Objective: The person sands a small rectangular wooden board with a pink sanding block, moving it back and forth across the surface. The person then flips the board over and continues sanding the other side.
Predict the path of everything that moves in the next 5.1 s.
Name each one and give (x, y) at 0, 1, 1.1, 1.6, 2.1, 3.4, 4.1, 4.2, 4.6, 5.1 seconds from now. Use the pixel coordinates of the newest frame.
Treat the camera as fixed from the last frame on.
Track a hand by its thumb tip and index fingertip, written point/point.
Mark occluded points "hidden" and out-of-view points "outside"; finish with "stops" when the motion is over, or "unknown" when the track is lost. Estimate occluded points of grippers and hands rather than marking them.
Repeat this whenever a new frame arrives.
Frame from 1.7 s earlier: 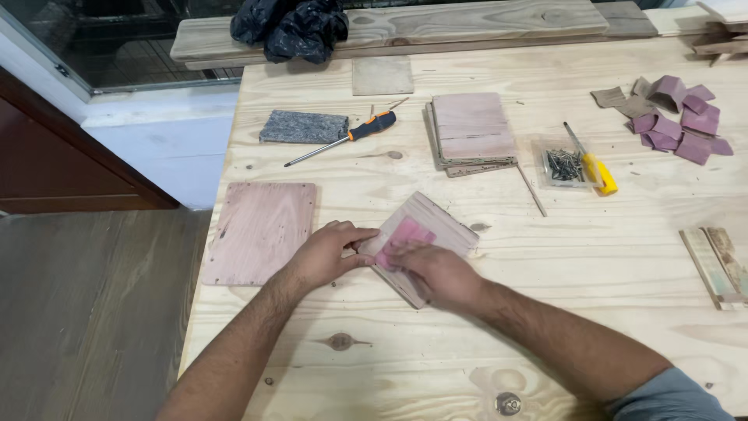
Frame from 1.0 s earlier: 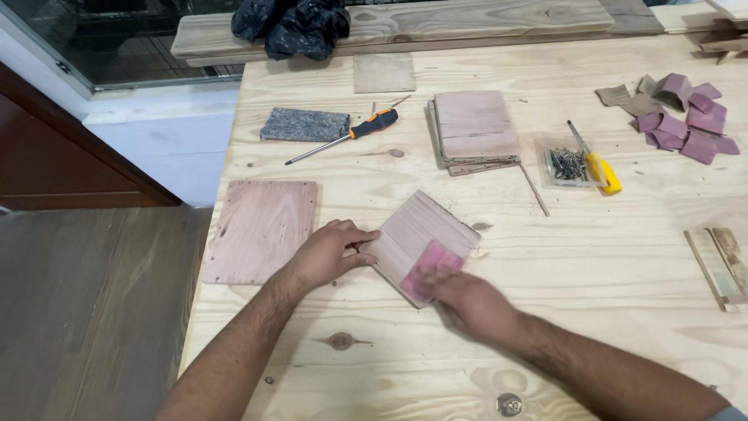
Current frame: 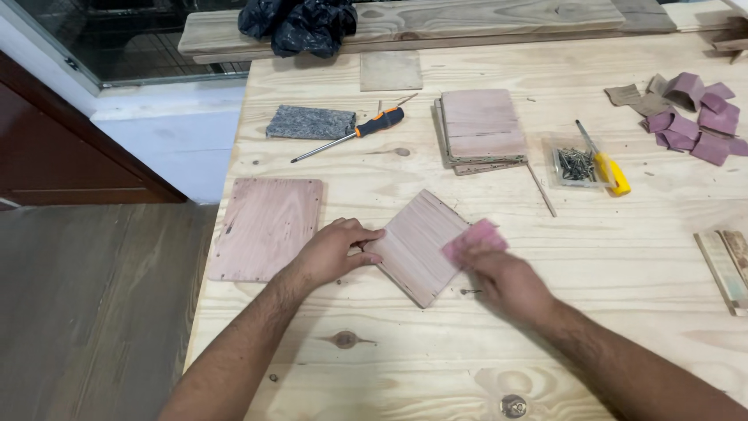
pink sanding block: (475, 246) (451, 266) (432, 292) (468, 248) (449, 260) (461, 239) (452, 226) (418, 264) (433, 234) (426, 233)
left hand: (382, 262)/(383, 234) (377, 260)/(383, 231) (379, 260)/(384, 231) (381, 260)/(381, 234) (380, 260)/(381, 235) (381, 261)/(382, 235) (379, 261)/(380, 235) (378, 260)/(379, 229) (377, 261)/(376, 220) (377, 261)/(376, 219)
right hand: (472, 276)/(454, 262) (449, 298)/(428, 283) (442, 324)/(418, 312) (463, 280)/(444, 263) (454, 291)/(430, 277) (462, 267)/(444, 255) (450, 255)/(430, 238) (424, 293)/(401, 280) (432, 266)/(412, 250) (429, 257)/(408, 246)

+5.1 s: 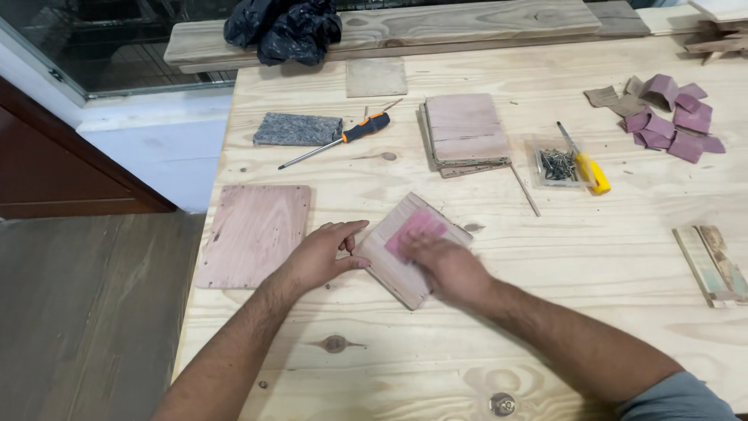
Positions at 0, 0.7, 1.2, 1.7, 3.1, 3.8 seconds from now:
pink sanding block: (415, 236) (391, 217) (394, 219) (415, 199) (400, 286) (437, 238)
left hand: (367, 266)/(366, 224) (366, 263)/(359, 213) (366, 266)/(360, 217) (366, 266)/(361, 218) (370, 264)/(371, 239) (369, 265)/(375, 238)
right hand: (418, 260)/(397, 250) (392, 243)/(375, 235) (395, 244)/(377, 239) (418, 217)/(400, 207) (410, 313)/(387, 307) (434, 266)/(418, 246)

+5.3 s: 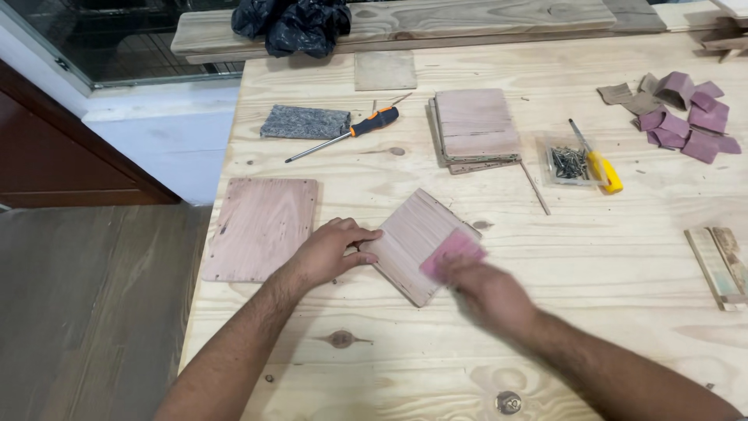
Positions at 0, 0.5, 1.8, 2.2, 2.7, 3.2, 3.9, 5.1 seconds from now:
pink sanding block: (452, 257) (447, 270) (404, 278) (395, 237) (369, 245) (415, 197) (412, 216) (475, 258)
left hand: (375, 261)/(382, 234) (377, 263)/(383, 234) (373, 250)/(376, 238) (348, 236)/(367, 218) (337, 235)/(354, 212) (336, 239)/(352, 211) (340, 237)/(355, 214) (432, 334)/(427, 259)
right hand: (445, 284)/(430, 272) (448, 299)/(428, 288) (414, 307)/(390, 299) (398, 263)/(379, 253) (372, 271)/(353, 263) (418, 217)/(399, 206) (411, 243)/(399, 238) (495, 253)/(476, 249)

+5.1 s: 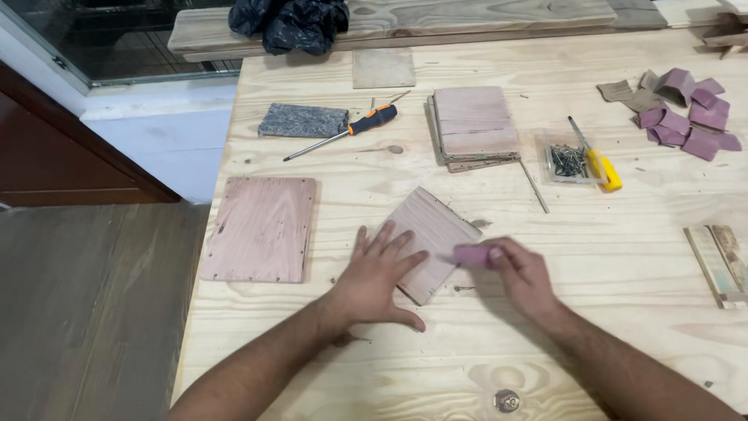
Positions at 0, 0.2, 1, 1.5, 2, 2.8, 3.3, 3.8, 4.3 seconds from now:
pink sanding block: (473, 255) (495, 241) (478, 250) (453, 271) (447, 269) (481, 231) (471, 216) (446, 214) (417, 217)
left hand: (429, 330)/(426, 256) (436, 305)/(425, 246) (374, 235)/(377, 215) (401, 302)/(388, 231) (407, 258)/(388, 217) (416, 274)/(389, 218) (417, 277)/(387, 217) (415, 276)/(379, 211) (415, 278)/(374, 210)
right hand: (493, 250)/(475, 246) (519, 236)/(506, 231) (486, 261)/(488, 258) (442, 295)/(419, 280) (439, 299)/(417, 292) (463, 250)/(447, 237) (459, 226)/(443, 215) (435, 230)/(417, 222) (406, 235)/(388, 229)

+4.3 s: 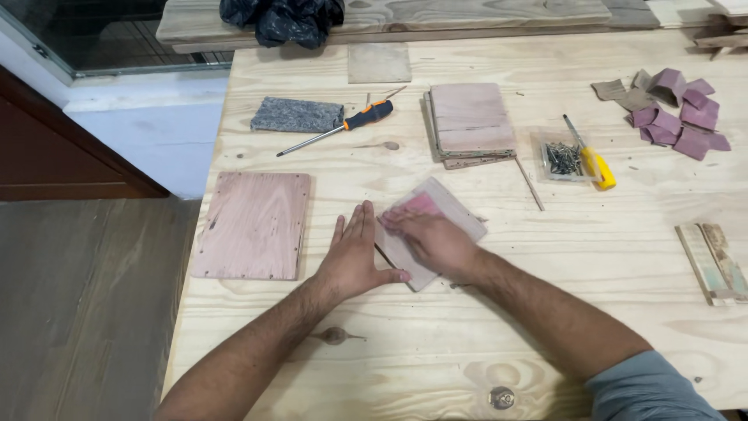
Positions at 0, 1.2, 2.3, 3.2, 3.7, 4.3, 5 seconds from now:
pink sanding block: (414, 215) (405, 221) (393, 221) (411, 214) (436, 199) (429, 228) (402, 234)
left hand: (413, 277)/(370, 209) (413, 279)/(373, 211) (413, 280)/(365, 200) (413, 277)/(371, 204) (415, 276)/(374, 207) (385, 249)/(386, 217) (361, 235)/(374, 218)
right hand: (402, 234)/(384, 227) (392, 244)/(376, 241) (377, 245)/(365, 245) (401, 236)/(387, 232) (421, 215)/(409, 210) (418, 252)/(404, 247) (390, 255)/(372, 248)

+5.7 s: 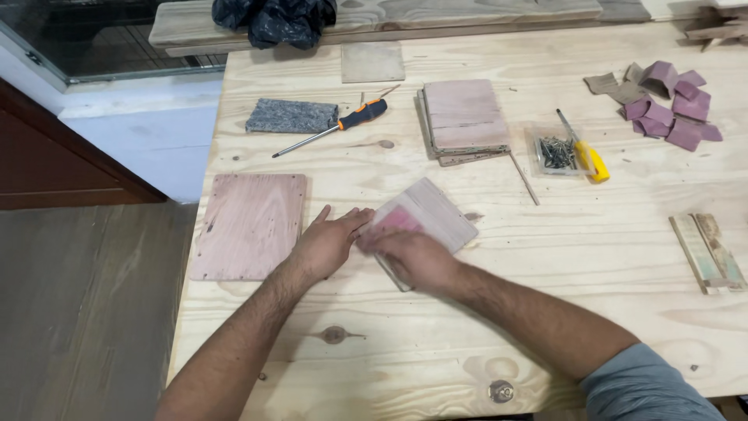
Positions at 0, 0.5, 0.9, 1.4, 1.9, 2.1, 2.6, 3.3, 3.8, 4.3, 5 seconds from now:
pink sanding block: (393, 229) (393, 227) (400, 234) (394, 242) (408, 233) (401, 237) (398, 241) (400, 231) (407, 228) (406, 223) (395, 230)
left hand: (357, 234)/(369, 216) (349, 235)/(370, 217) (347, 237)/(369, 219) (364, 260)/(377, 224) (371, 251)/(377, 219) (370, 251)/(377, 218) (362, 244)/(375, 221) (362, 243)/(375, 221) stops
right hand: (379, 253)/(361, 250) (381, 252)/(361, 248) (390, 265)/(373, 255) (388, 268)/(369, 266) (400, 257)/(382, 252) (393, 260)/(374, 256) (387, 263)/(372, 263) (386, 254)/(372, 253) (396, 249)/(380, 243) (394, 238)/(382, 236) (385, 251)/(372, 248)

